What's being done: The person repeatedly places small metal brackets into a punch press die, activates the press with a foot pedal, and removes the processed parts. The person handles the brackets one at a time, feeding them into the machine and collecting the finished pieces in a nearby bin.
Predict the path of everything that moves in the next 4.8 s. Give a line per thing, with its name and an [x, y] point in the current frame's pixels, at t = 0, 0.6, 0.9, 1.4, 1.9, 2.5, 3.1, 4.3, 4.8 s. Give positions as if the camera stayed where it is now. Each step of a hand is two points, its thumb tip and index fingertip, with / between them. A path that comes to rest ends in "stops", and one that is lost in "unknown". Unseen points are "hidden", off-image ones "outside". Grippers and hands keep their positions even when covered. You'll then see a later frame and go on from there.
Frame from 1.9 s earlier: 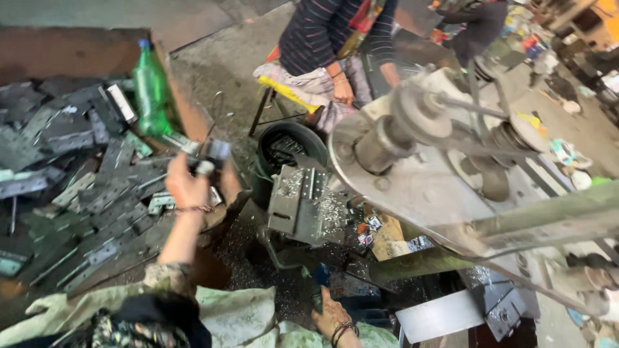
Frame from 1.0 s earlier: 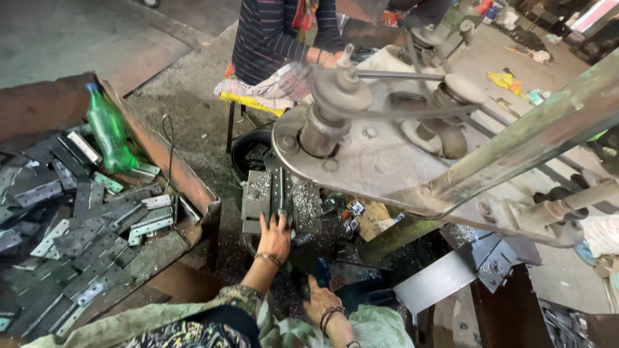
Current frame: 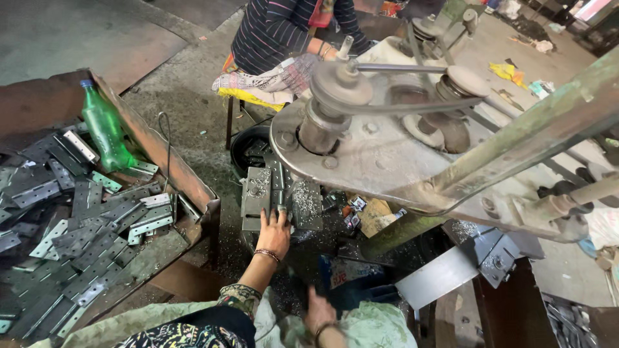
steel butt hinge: [280, 188] [279, 182] [279, 180] [282, 189] [284, 181] [282, 210] [297, 220] [282, 200] [281, 194]
dark machine lever handle: [302, 294] [303, 296] [303, 295] [301, 300] [304, 301] [306, 281] [304, 274] [301, 301] [303, 297]
left hand: [290, 226]/[286, 218] [281, 216]/[280, 206] [280, 219]/[278, 213] [279, 211]/[279, 203] [283, 201]/[282, 196] [278, 235]/[276, 223] [276, 222]/[272, 214] [280, 229]/[278, 221] [281, 216]/[279, 208]
right hand: [304, 309]/[313, 280] [305, 309]/[315, 280] [306, 314]/[315, 281] [299, 318]/[312, 286] [301, 311]/[315, 282] [307, 300]/[315, 271] [310, 242]/[319, 228] [299, 313]/[311, 284] [301, 316]/[311, 284]

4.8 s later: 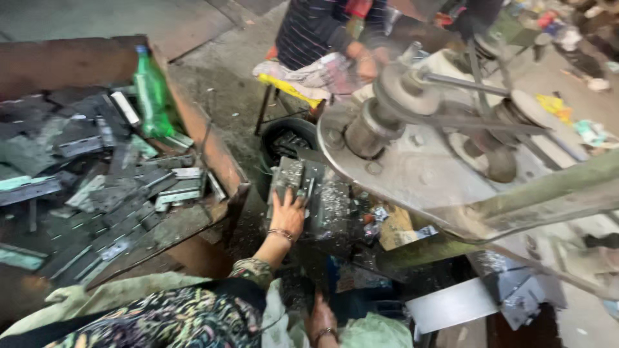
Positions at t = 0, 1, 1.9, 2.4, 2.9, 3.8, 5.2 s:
steel butt hinge: [308, 189] [311, 177] hidden hidden hidden hidden hidden
steel butt hinge: hidden hidden hidden [120, 211] [285, 182] [311, 189] [311, 182]
dark machine lever handle: [309, 296] [315, 295] [332, 286] [331, 290] [322, 284] [319, 285] [310, 294]
left hand: [304, 212]/[303, 203] [312, 190]/[309, 185] [130, 209]/[118, 211] [134, 215]/[130, 207] [279, 194]/[281, 187] [313, 227]/[306, 216] [303, 215]/[302, 208]
right hand: [303, 314]/[318, 284] [314, 309]/[327, 281] [330, 301]/[339, 272] [328, 304]/[339, 275] [322, 302]/[332, 272] [317, 304]/[328, 274] [308, 310]/[324, 283]

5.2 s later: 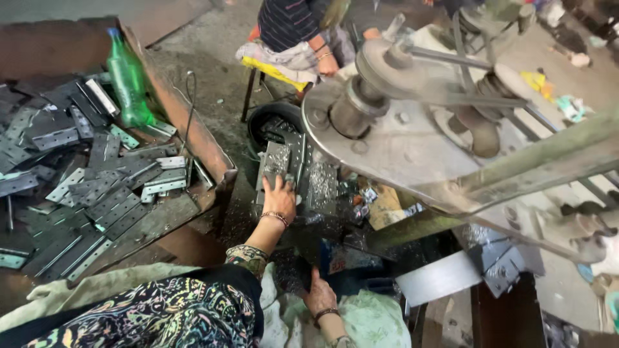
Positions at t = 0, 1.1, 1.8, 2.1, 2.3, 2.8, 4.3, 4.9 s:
steel butt hinge: [299, 166] [297, 164] [301, 160] [298, 173] [295, 200] [307, 200] [296, 181] [298, 182]
dark machine lever handle: [304, 276] [303, 275] [303, 277] [312, 263] [309, 263] [310, 251] [311, 261] [312, 268]
left hand: [292, 199]/[291, 192] [294, 183]/[293, 179] [298, 173]/[297, 166] [294, 192]/[294, 183] [290, 223]/[288, 206] [293, 202]/[287, 196] [300, 209]/[294, 203] [305, 212]/[299, 208]
right hand: [302, 291]/[317, 265] [297, 293]/[312, 265] [297, 291]/[313, 266] [311, 281]/[323, 255] [308, 278]/[320, 253] [321, 228]/[329, 217] [314, 281]/[323, 250] [312, 285]/[322, 256]

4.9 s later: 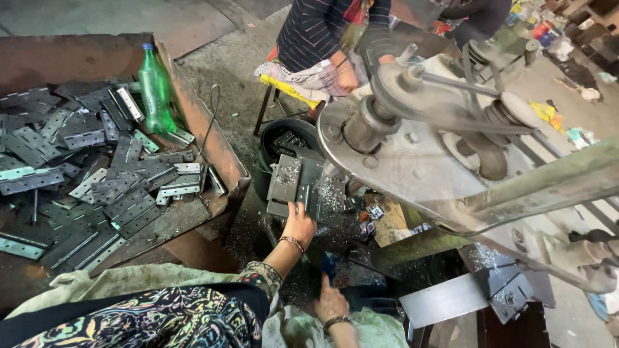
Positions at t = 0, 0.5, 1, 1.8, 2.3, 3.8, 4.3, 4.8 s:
dark machine lever handle: [315, 283] [307, 293] [314, 281] [308, 288] [304, 292] [328, 278] [335, 281] [325, 286]
left hand: [312, 226]/[307, 222] [311, 220]/[307, 216] [314, 226]/[312, 220] [303, 219]/[300, 212] [302, 210]/[300, 201] [189, 174]/[189, 166] [138, 207]/[126, 193] [180, 179]/[153, 172]
right hand: [315, 301]/[326, 272] [302, 306]/[317, 281] [316, 296]/[325, 272] [306, 303]/[321, 274] [301, 307]/[318, 278] [324, 291]/[336, 263] [334, 291]/[338, 260] [324, 301]/[334, 274]

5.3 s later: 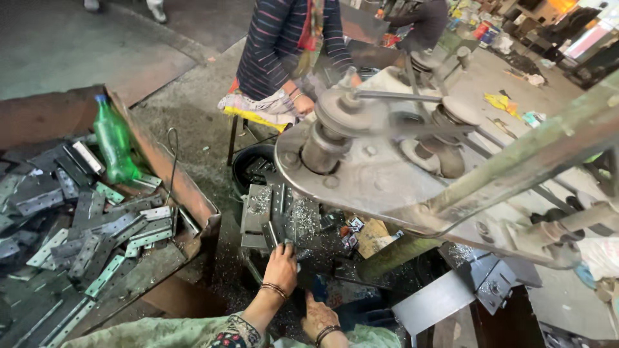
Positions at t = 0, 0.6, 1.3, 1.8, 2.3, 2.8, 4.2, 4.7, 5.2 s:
steel butt hinge: [275, 235] [280, 209] [274, 215] [272, 218] [272, 220] [273, 219] [275, 215] stops
dark machine lever handle: [303, 300] [296, 298] [288, 315] [288, 309] [288, 304] [290, 308] [294, 312] [289, 323] [288, 322]
left hand: [294, 266]/[295, 252] [280, 245]/[279, 234] [276, 249]/[274, 239] [265, 245]/[267, 232] [266, 245]/[266, 235] [269, 247]/[266, 239] [270, 239]/[268, 234] [269, 232]/[267, 227] [270, 222]/[270, 216]
right hand: [306, 318]/[310, 288] [299, 321]/[308, 289] [291, 330]/[300, 301] [289, 335]/[298, 306] [292, 328]/[300, 300] [291, 330]/[300, 303] [296, 334]/[306, 303] [289, 340]/[301, 309] [289, 339]/[297, 309]

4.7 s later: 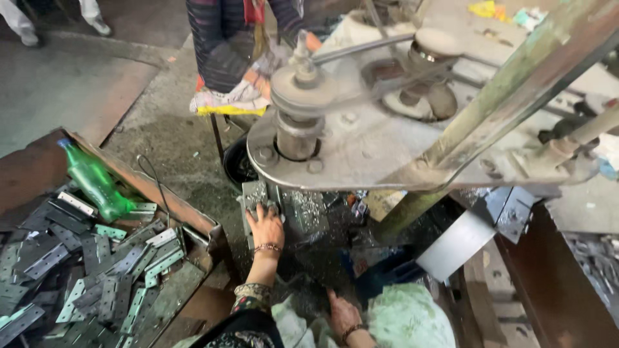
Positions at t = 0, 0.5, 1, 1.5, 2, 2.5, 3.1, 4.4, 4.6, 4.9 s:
steel butt hinge: [278, 201] [277, 200] [284, 205] [287, 232] [312, 214] [290, 222] [282, 208] [281, 195] [278, 191] [280, 185]
dark machine lever handle: [320, 299] [320, 298] [320, 280] [316, 279] hidden hidden [326, 280] [329, 296] stops
left hand: [276, 220]/[273, 216] [274, 211]/[273, 205] [288, 229]/[279, 213] [278, 245]/[278, 233] [293, 223]/[290, 213] [291, 245]/[285, 234] [288, 231]/[286, 229] [283, 215]/[280, 207] [283, 213]/[282, 206] [284, 200]/[282, 194]
right hand: [325, 313]/[329, 283] [325, 312]/[325, 283] [326, 297]/[330, 271] [348, 246]/[336, 240] [319, 219]/[322, 207] [304, 263]/[304, 237] [336, 301]/[339, 266] [328, 308]/[332, 276] [336, 306]/[338, 272] [329, 298]/[335, 268]

